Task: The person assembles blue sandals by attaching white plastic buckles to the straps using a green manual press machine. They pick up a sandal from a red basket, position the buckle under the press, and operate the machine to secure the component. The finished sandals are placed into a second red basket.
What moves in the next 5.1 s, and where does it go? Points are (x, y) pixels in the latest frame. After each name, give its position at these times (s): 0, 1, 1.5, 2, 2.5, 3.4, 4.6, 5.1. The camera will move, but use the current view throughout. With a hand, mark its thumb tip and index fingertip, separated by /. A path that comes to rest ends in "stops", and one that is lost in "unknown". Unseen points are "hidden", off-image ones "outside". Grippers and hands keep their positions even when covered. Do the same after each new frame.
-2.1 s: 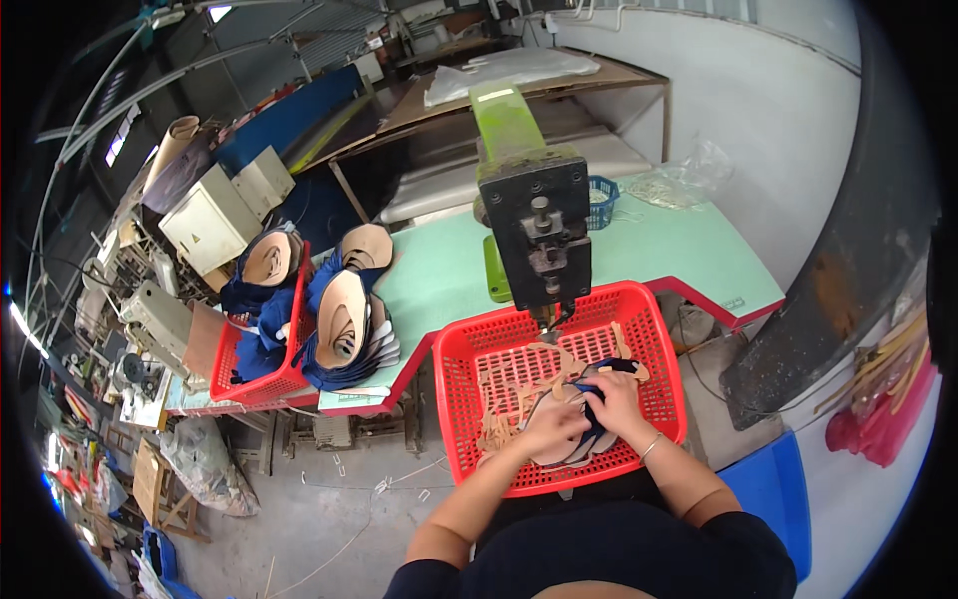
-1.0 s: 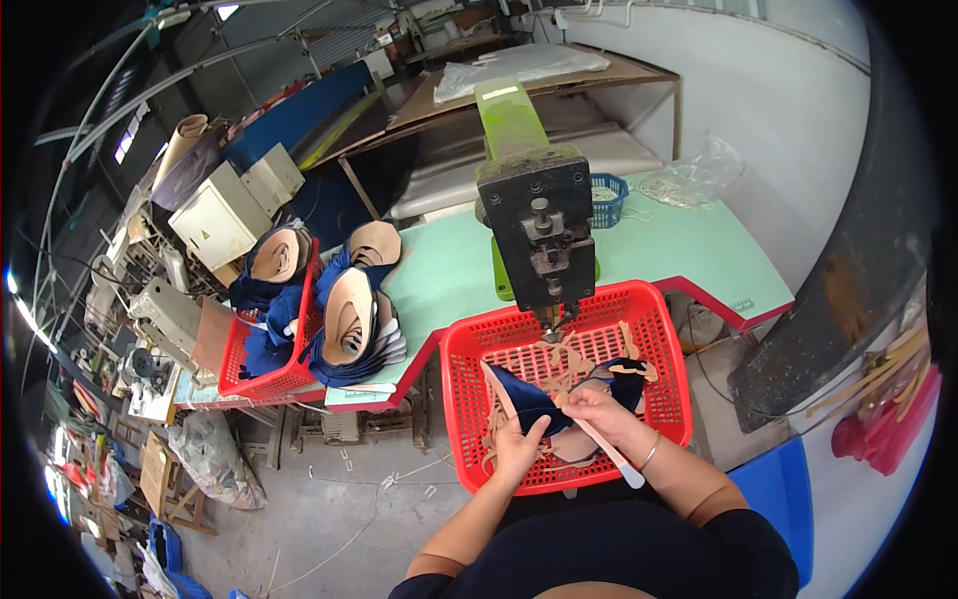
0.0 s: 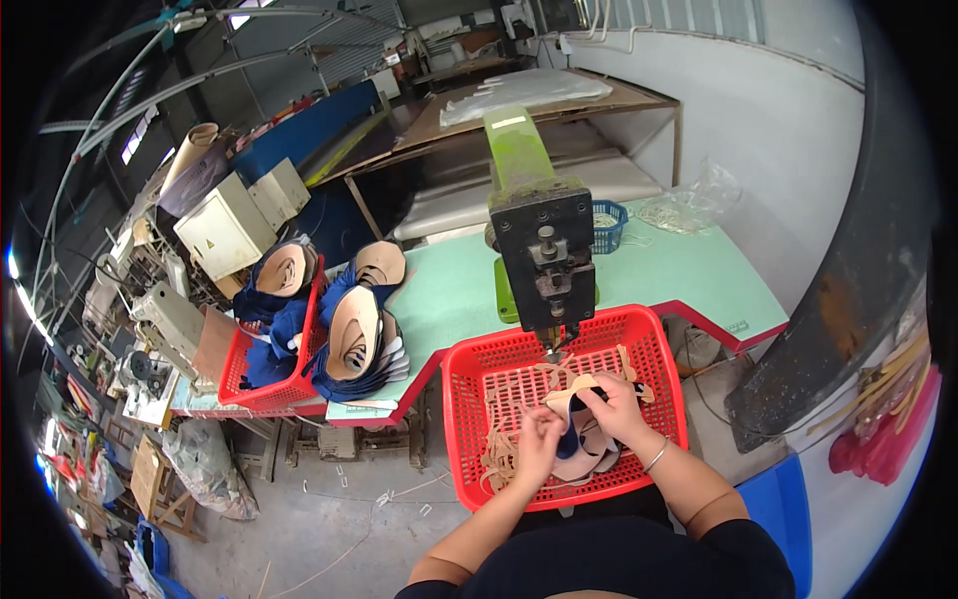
blue sandal upper with tan lining and strap: (567, 415) (586, 378) (565, 387) (546, 394) (544, 404) (572, 386) (555, 389) (558, 427)
left hand: (562, 424)/(555, 408) (573, 361)/(567, 375) (534, 373)/(533, 391) (513, 373)/(523, 376) (511, 392)/(527, 385) (546, 384)/(545, 377) (509, 380)/(512, 383) (542, 407)/(543, 405)
right hand: (581, 393)/(583, 385) (623, 343)/(614, 348) (591, 347)/(586, 353) (572, 355)/(571, 364) (558, 364)/(558, 371) (596, 371)/(592, 373) (563, 381)/(568, 376) (560, 417)/(573, 399)

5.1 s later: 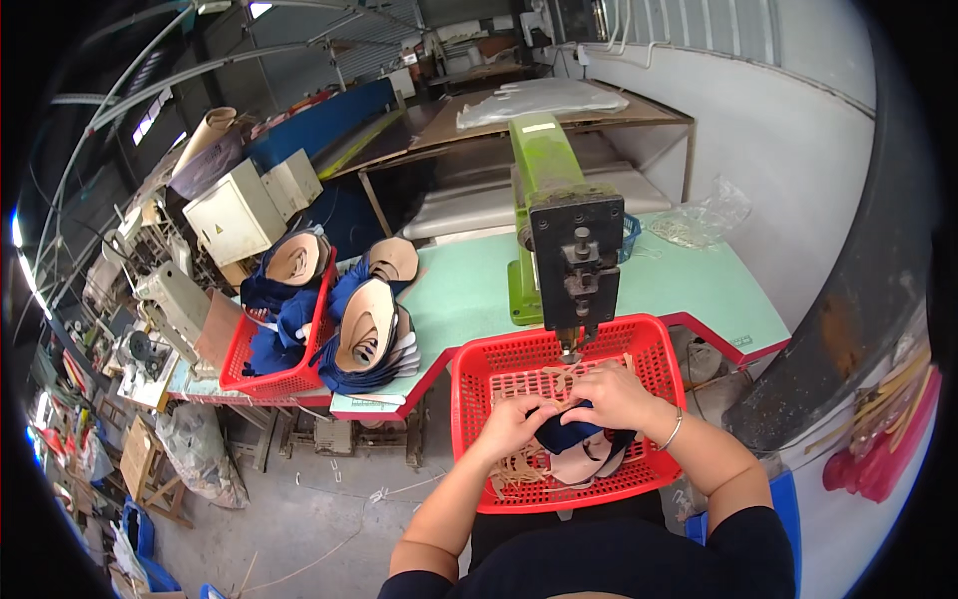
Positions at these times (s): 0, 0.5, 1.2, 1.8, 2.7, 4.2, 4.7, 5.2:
blue sandal upper with tan lining and strap: (566, 428) (592, 435) (611, 403) (620, 386) (610, 336) (575, 374) (557, 396) (540, 418)
left hand: (551, 408)/(552, 407) (566, 398)/(571, 403) (572, 367)/(571, 371) (563, 368)/(566, 373) (571, 367)/(576, 372) (533, 347)/(537, 350) (489, 401)/(507, 394) (484, 421)/(497, 398)
right hand: (569, 419)/(582, 402) (593, 419)/(587, 404) (618, 383)/(612, 384) (616, 362)/(612, 363) (594, 313)/(593, 306) (586, 361)/(603, 347) (560, 427)/(577, 426) (558, 444)/(563, 447)

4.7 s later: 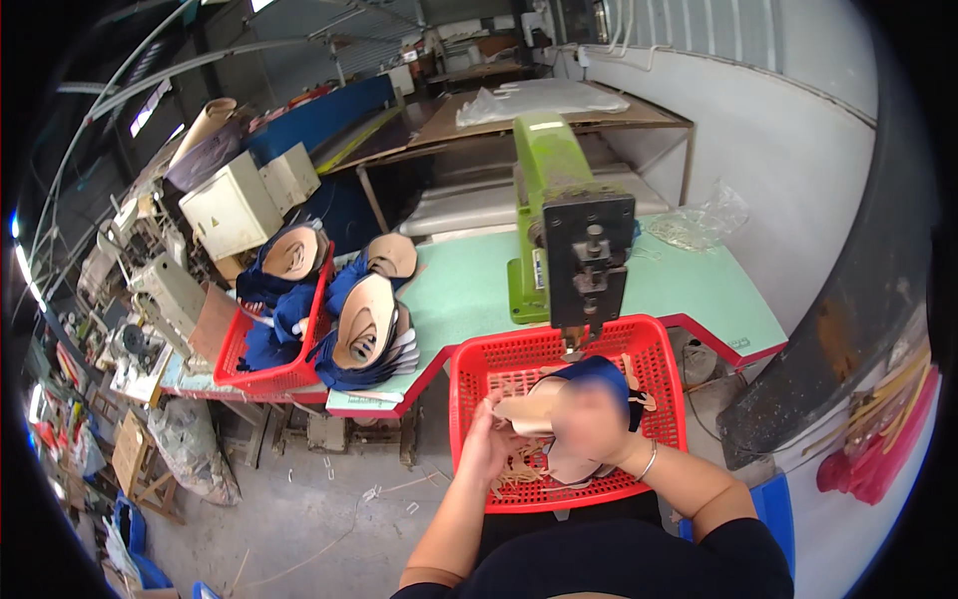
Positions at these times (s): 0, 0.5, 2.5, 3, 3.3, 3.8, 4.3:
blue sandal upper with tan lining and strap: (557, 395) (541, 417) (362, 307) stops
blue sandal upper with tan lining and strap: (575, 464) (575, 464) (610, 427) (569, 426) (561, 428) (547, 436) (544, 427)
left hand: (488, 400)/(506, 393) (484, 421)/(497, 398) (578, 433)/(576, 420) (543, 461)/(555, 450) (546, 471)/(555, 460) (541, 438)/(544, 434) (537, 436)/(538, 430)
right hand: (560, 427)/(578, 425) (557, 444)/(564, 447) (623, 414)/(627, 407) (595, 419)/(606, 393) (585, 412)/(575, 415) (575, 437)/(563, 433) (565, 432)/(556, 433)

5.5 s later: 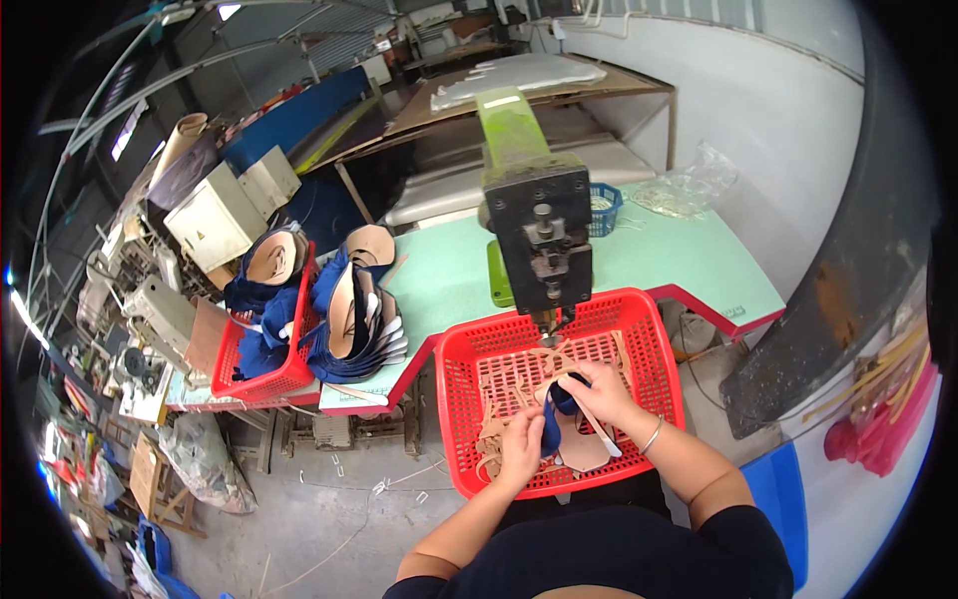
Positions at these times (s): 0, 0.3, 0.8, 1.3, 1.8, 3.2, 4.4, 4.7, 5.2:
blue sandal upper with tan lining and strap: (555, 412) (552, 416) (566, 393) (572, 369) (547, 375) (551, 368) (557, 371) (554, 372) (557, 364)
left hand: (546, 419)/(542, 406) (549, 408)/(545, 387) (556, 377)/(555, 382) (559, 346)/(554, 366) (519, 360)/(521, 377) (540, 363)/(538, 359) (525, 373)/(529, 368) (523, 375)/(527, 371) (517, 357)/(506, 344)
right hand: (564, 381)/(560, 375) (574, 386)/(567, 379) (601, 348)/(588, 351) (607, 326)/(600, 334) (573, 331)/(569, 342) (564, 346)/(563, 339) stops

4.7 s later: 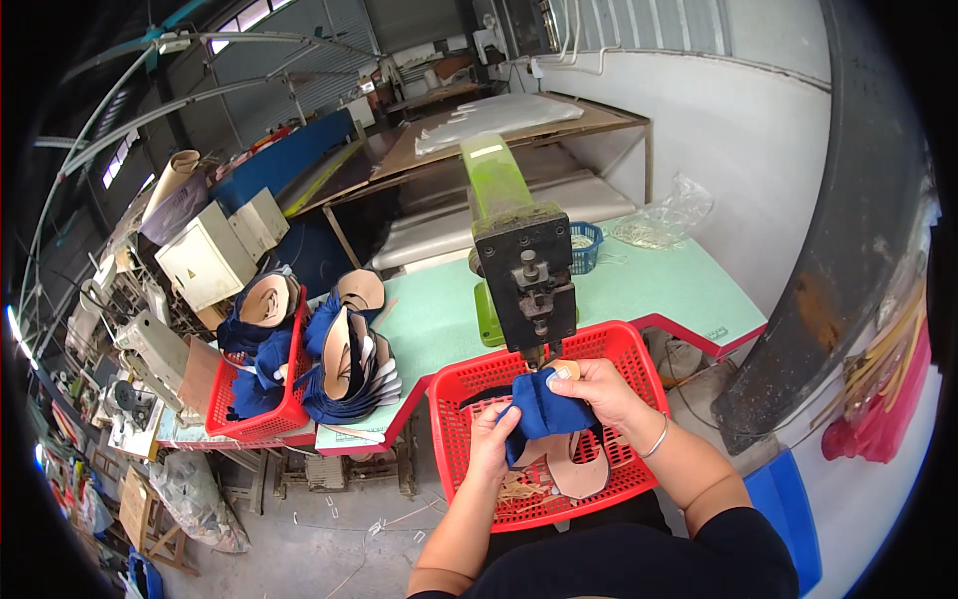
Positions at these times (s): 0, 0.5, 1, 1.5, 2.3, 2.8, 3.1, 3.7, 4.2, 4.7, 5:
blue sandal upper with tan lining and strap: (545, 406) (548, 398) (548, 403) (561, 402) (533, 407) (537, 407) (568, 395) (548, 402) (540, 429) (574, 438) (587, 408)
left hand: (515, 410)/(519, 406) (508, 393)/(497, 382) (527, 378)/(526, 381) (521, 395)/(523, 396) (513, 377)/(511, 374) (511, 385)/(508, 380) (536, 389)/(531, 386) (520, 377)/(516, 375) (520, 407)/(522, 402) (544, 406)/(545, 403) (547, 391)/(550, 394)
right hand: (554, 383)/(545, 376) (556, 384)/(548, 376) (562, 378)/(552, 373) (552, 381)/(554, 373) (554, 395)/(553, 388) (553, 399)/(551, 392) (568, 380)/(571, 373) (554, 390)/(554, 385) (542, 421)/(546, 408) (579, 424)/(572, 408) (590, 389)/(581, 386)

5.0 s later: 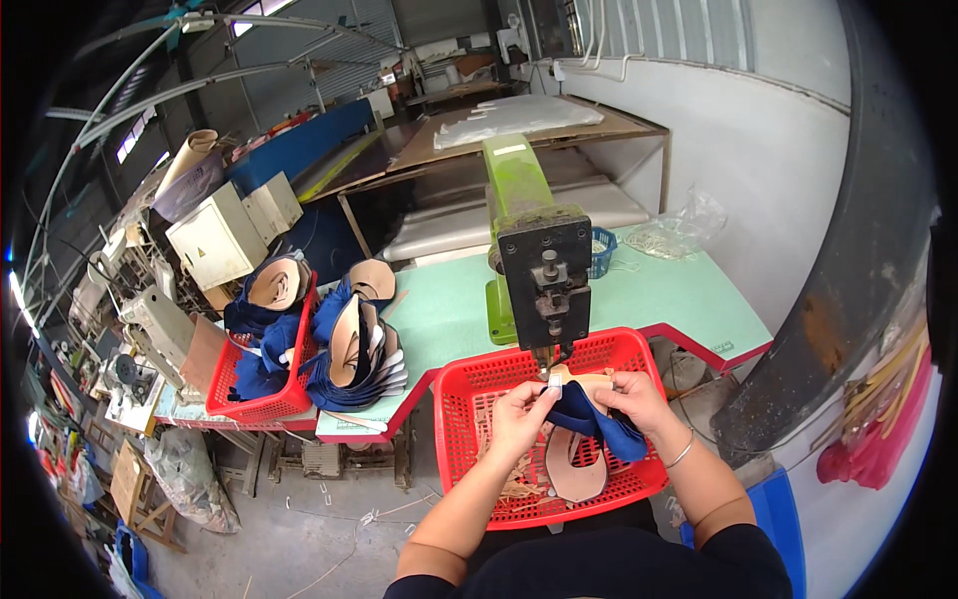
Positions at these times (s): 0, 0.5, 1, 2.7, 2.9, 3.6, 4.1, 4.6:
blue sandal upper with tan lining and strap: (591, 412) (591, 411) (597, 391) (585, 349) (582, 358) (573, 371) stops
left hand: (554, 392)/(556, 395) (553, 389)/(556, 392) (548, 392)/(553, 393) (556, 386)/(565, 386) (549, 386)/(555, 387) (532, 352)/(536, 360) stops
right hand: (596, 393)/(587, 389) (600, 391)/(590, 386) (593, 374)/(599, 378) (562, 318)/(552, 309) (573, 331)/(568, 325) (590, 365)/(591, 353) stops

